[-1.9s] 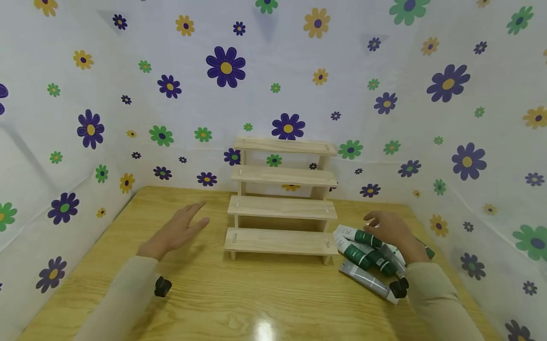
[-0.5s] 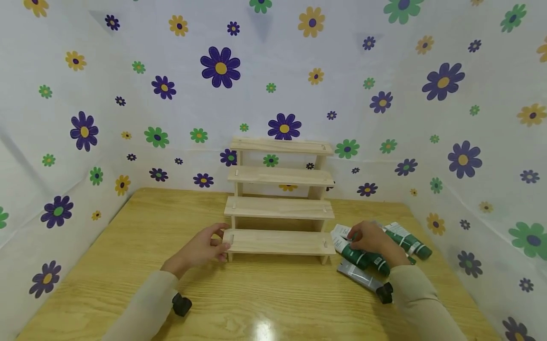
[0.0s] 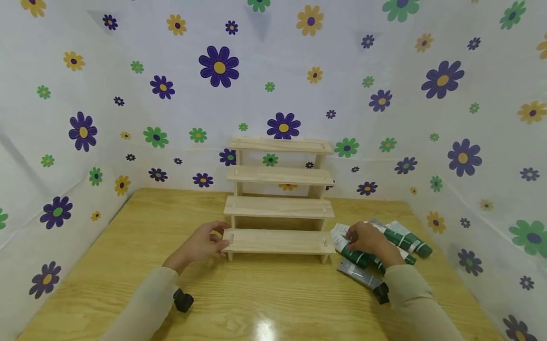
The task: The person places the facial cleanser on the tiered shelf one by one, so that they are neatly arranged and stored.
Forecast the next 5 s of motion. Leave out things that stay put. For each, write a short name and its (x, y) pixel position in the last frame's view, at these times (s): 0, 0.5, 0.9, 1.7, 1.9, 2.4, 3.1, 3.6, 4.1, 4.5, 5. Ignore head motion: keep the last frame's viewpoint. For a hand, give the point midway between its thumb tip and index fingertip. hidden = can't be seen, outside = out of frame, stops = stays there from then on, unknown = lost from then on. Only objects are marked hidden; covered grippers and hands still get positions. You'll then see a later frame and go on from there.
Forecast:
white and green cleanser tube: (350, 251) (349, 252) (349, 251) (346, 243) (347, 238) (350, 226) (355, 208) (358, 195) (357, 185) (355, 178) (349, 171)
right hand: (346, 242) (346, 246) (345, 246) (347, 240) (348, 236) (351, 224) (357, 208) (360, 194) (360, 184) (358, 177) (353, 171)

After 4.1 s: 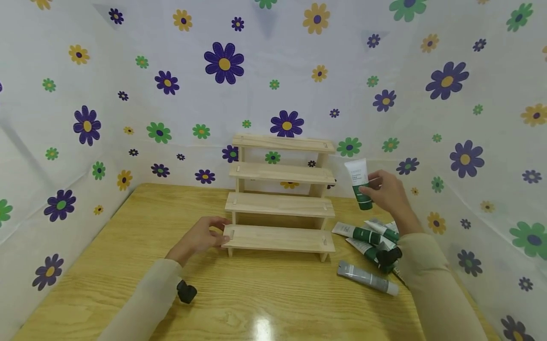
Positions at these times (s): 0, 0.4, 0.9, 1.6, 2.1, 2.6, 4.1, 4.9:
white and green cleanser tube: (360, 185) (358, 177) (352, 171) (341, 162) (336, 151) (324, 141) (296, 125) (287, 123)
right hand: (363, 183) (360, 176) (356, 171) (345, 162) (338, 152) (328, 143) (300, 126) (292, 130)

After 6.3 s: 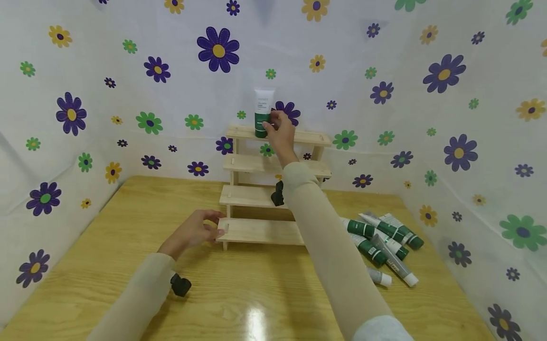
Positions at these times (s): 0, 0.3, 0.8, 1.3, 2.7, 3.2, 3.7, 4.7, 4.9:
right hand: (269, 120) (266, 118) (261, 118) (262, 118) (260, 124) (270, 125) (283, 132) (326, 162) (333, 173)

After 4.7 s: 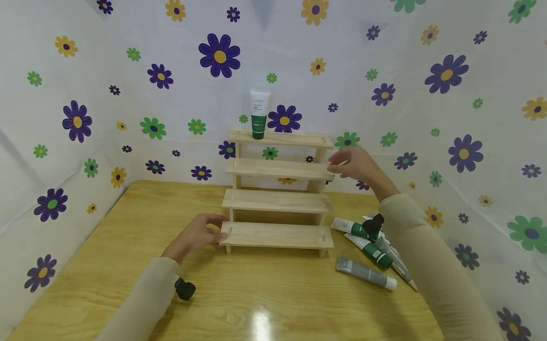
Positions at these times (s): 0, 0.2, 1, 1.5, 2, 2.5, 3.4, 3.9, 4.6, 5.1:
white and green cleanser tube: (353, 228) (353, 228) (353, 228) (353, 228) (352, 229) (352, 230) (358, 220) (356, 197) (350, 160) (331, 139)
right hand: (328, 165) (335, 176) (349, 213) (355, 221) (354, 224) (354, 227) (356, 218) (358, 196) (351, 162) (334, 141)

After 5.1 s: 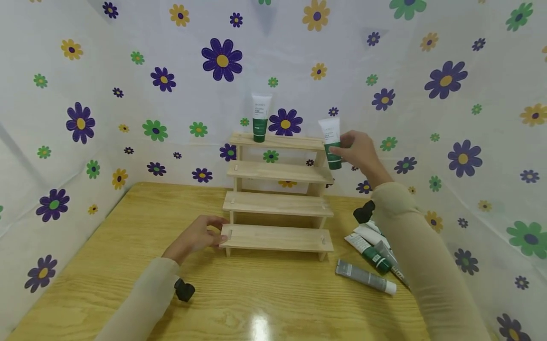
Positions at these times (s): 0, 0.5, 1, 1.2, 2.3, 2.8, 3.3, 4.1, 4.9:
white and green cleanser tube: (332, 143) (321, 133) (307, 126) (302, 123) (292, 122) stops
right hand: (335, 145) (323, 137) (310, 129) (304, 127) (295, 125) (294, 123) (294, 124) (296, 126) (328, 140)

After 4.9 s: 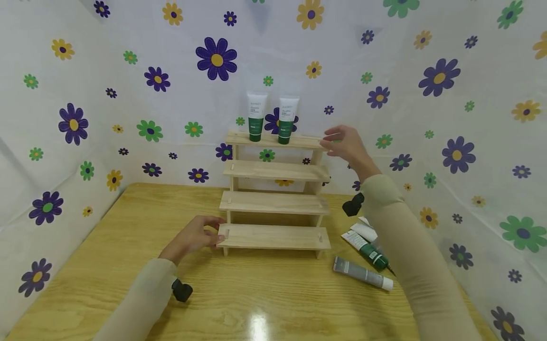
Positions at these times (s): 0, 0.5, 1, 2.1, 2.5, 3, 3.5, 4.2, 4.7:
white and green cleanser tube: (384, 230) (384, 230) (384, 230) (384, 230) (379, 234) (377, 233) (377, 232) (373, 230) (373, 217)
right hand: (324, 138) (346, 160) (367, 188) unknown

